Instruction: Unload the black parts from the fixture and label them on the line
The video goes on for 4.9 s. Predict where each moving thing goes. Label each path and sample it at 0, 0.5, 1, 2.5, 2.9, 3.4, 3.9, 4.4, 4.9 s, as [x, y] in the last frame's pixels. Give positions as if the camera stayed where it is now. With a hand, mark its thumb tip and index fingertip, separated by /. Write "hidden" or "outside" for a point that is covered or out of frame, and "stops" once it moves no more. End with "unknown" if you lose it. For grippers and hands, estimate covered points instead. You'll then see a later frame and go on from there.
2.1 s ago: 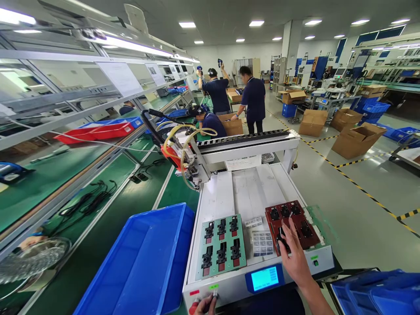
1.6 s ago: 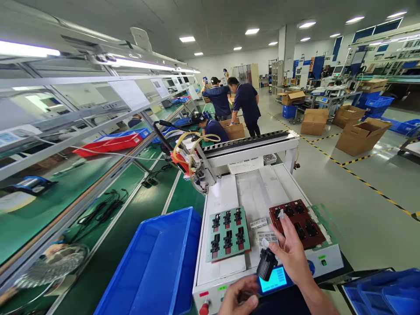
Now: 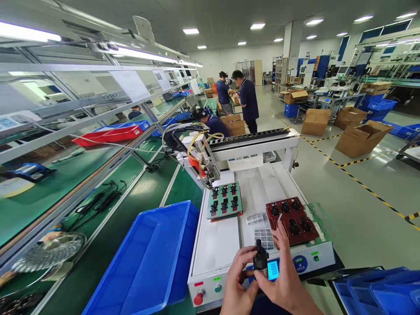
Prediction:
black plastic pump part: [261, 259] [247, 266] [259, 287] [242, 265] [245, 268] [238, 289] [263, 292] hidden hidden
black plastic pump part: [293, 227] [296, 226] [261, 260] [253, 255] [259, 259] [251, 264] [262, 272] [246, 261] [246, 261]
black plastic pump part: [305, 225] [305, 225] [305, 225] [305, 225] [305, 225] [309, 227] [274, 255] [258, 254] [258, 251]
left hand: [261, 274]/[256, 254] [248, 273]/[247, 254] [257, 280]/[263, 250] [257, 270]/[249, 246] [260, 273]/[254, 249] [226, 280]/[244, 245] [268, 277]/[273, 254] [259, 266]/[251, 244] [256, 262]/[251, 243]
right hand: [262, 266]/[274, 232] [295, 226]/[301, 212] [273, 237]/[285, 215] [261, 260]/[273, 233] [260, 268]/[267, 230] [306, 224]/[315, 213] [283, 235]/[286, 219] [268, 253]/[269, 262] [260, 255]/[262, 268]

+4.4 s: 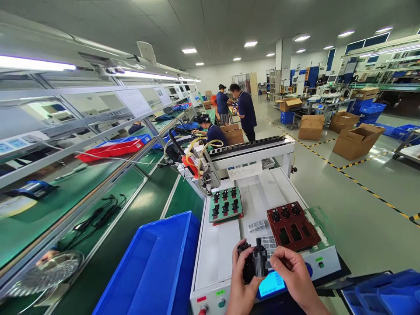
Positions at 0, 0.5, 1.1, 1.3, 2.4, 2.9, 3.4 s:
left hand: [262, 272]/[254, 250] [259, 269]/[253, 250] [263, 270]/[254, 251] [266, 269]/[257, 251] [252, 266]/[247, 249] [260, 268]/[248, 252] [259, 268]/[247, 253]
right hand: [270, 257]/[271, 267] [262, 260]/[265, 274] [272, 258]/[274, 243] [277, 261]/[273, 256] [257, 287]/[251, 279] [260, 260]/[267, 272] [259, 261]/[267, 274]

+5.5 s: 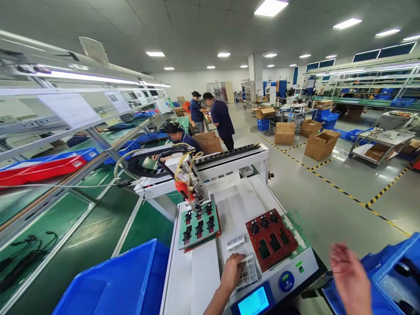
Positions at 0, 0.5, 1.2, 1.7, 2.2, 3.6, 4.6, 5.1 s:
black plastic pump part: [255, 227] [255, 227] [255, 227] [255, 227] [254, 227] [243, 259] [236, 260] [237, 280]
black plastic pump part: [264, 222] [264, 222] [264, 222] [264, 222] hidden hidden [264, 224] [255, 228]
left hand: [242, 267]/[248, 260] [242, 265]/[243, 258] [243, 261]/[244, 258] [237, 255]/[238, 263] [241, 259]/[234, 249] [247, 275]/[237, 255] [242, 274]/[232, 254] [239, 266]/[239, 265]
right hand: [347, 251]/[340, 248] [249, 256]/[250, 261] [251, 264]/[246, 251] [250, 257]/[253, 235] [253, 232]/[253, 216] [250, 263]/[259, 229] [256, 235]/[267, 215] [260, 218]/[274, 199]

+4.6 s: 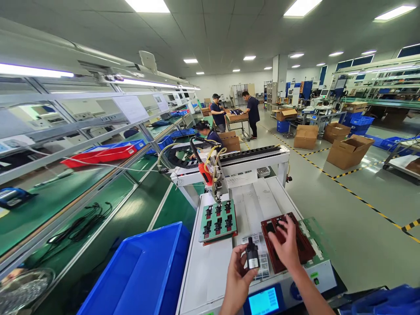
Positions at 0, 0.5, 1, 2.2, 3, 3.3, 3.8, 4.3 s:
black plastic pump part: [252, 255] [251, 274] [246, 272] [247, 274] [252, 289] [245, 297] [263, 298] hidden
black plastic pump part: [281, 226] [272, 228] [257, 262] [258, 263] [252, 259] [255, 270] [257, 276] [243, 266]
black plastic pump part: [291, 221] [291, 221] [291, 221] [291, 221] [290, 222] [292, 221] [265, 257] [255, 259]
left hand: [258, 268]/[248, 247] [255, 260]/[255, 260] [258, 279]/[251, 251] [259, 279]/[251, 254] [248, 269]/[245, 248] [234, 280]/[248, 259] [262, 278]/[267, 254] [256, 271]/[250, 249]
right hand: [273, 235]/[285, 217] [278, 219]/[293, 202] [271, 251]/[277, 228] [264, 269]/[274, 236] [281, 232]/[291, 216] [291, 220]/[295, 208] [271, 237]/[277, 218] [267, 260]/[269, 273]

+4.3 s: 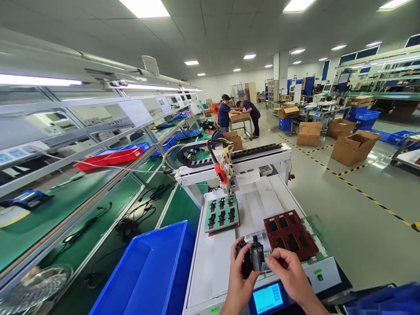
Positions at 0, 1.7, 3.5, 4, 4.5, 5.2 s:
black plastic pump part: [257, 255] [347, 285] hidden hidden hidden hidden
right hand: [268, 255]/[271, 269] [367, 300]/[336, 276] unknown

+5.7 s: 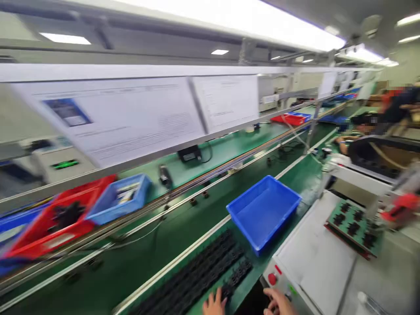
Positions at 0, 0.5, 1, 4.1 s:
row of black plastic parts: [236, 278] outside outside outside
left hand: [228, 294]/[226, 283] outside outside outside
right hand: [267, 309]/[261, 293] outside outside unknown

